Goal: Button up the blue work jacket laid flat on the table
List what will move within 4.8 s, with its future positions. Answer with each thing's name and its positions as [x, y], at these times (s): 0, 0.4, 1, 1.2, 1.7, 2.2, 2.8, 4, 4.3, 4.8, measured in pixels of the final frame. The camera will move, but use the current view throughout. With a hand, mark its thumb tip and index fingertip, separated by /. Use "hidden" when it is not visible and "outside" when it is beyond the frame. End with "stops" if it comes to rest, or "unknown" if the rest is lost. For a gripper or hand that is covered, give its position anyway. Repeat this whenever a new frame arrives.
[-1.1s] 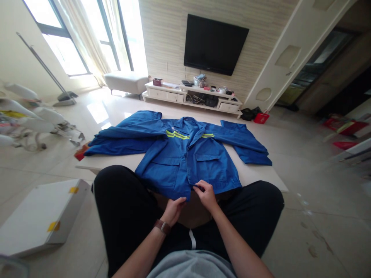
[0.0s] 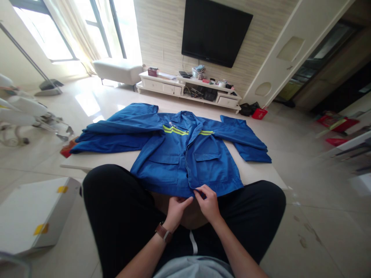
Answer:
left hand: [193, 197]/[191, 193] [191, 197]/[190, 200] [190, 196]/[188, 204] [190, 197]/[188, 203] [190, 197]/[189, 203] [190, 196]/[191, 199] [190, 196]/[189, 205] [191, 197]/[187, 208] stops
right hand: [196, 190]/[194, 193] [194, 193]/[192, 196] [192, 195]/[192, 199] [192, 195]/[191, 199] [193, 196]/[191, 199] [195, 196]/[191, 198] [194, 196]/[191, 198] [195, 197]/[190, 198] [194, 198]/[191, 201] [194, 195]/[191, 198]

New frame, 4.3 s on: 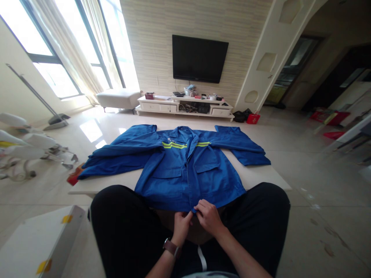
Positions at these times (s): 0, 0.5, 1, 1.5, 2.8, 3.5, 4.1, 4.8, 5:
left hand: [195, 208]/[192, 220] [194, 208]/[192, 220] [195, 209]/[192, 221] [196, 209]/[194, 219] [195, 209]/[194, 212] [196, 210]/[194, 215] stops

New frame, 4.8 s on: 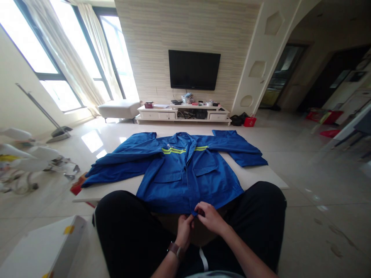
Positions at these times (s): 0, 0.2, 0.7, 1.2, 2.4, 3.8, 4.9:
right hand: [201, 215]/[196, 214] [201, 214]/[196, 214] [201, 214]/[196, 215] [201, 215]/[197, 216] [202, 217]/[199, 217] [199, 223]/[197, 224] [199, 207]/[196, 210]

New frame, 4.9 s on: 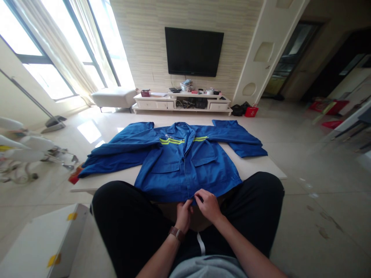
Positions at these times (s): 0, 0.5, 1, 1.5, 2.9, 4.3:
left hand: [192, 199]/[191, 205] [191, 200]/[191, 208] [209, 219]/[212, 226] [186, 166]/[187, 169] [187, 169]/[188, 166] [189, 176]/[187, 178]
right hand: [197, 197]/[194, 199] [185, 185]/[184, 180] [198, 177]/[197, 174] [199, 178]/[195, 171] [195, 174]/[195, 175] [196, 175]/[195, 176]

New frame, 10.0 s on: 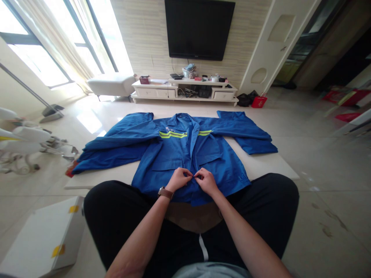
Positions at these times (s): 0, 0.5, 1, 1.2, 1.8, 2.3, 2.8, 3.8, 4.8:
left hand: [191, 177]/[193, 177] [191, 177]/[192, 177] [191, 177]/[192, 176] [191, 178]/[192, 176] [192, 177]/[193, 177] [193, 175]/[193, 177] [193, 175]/[190, 172] [193, 175]/[191, 177] [194, 174]/[194, 168]

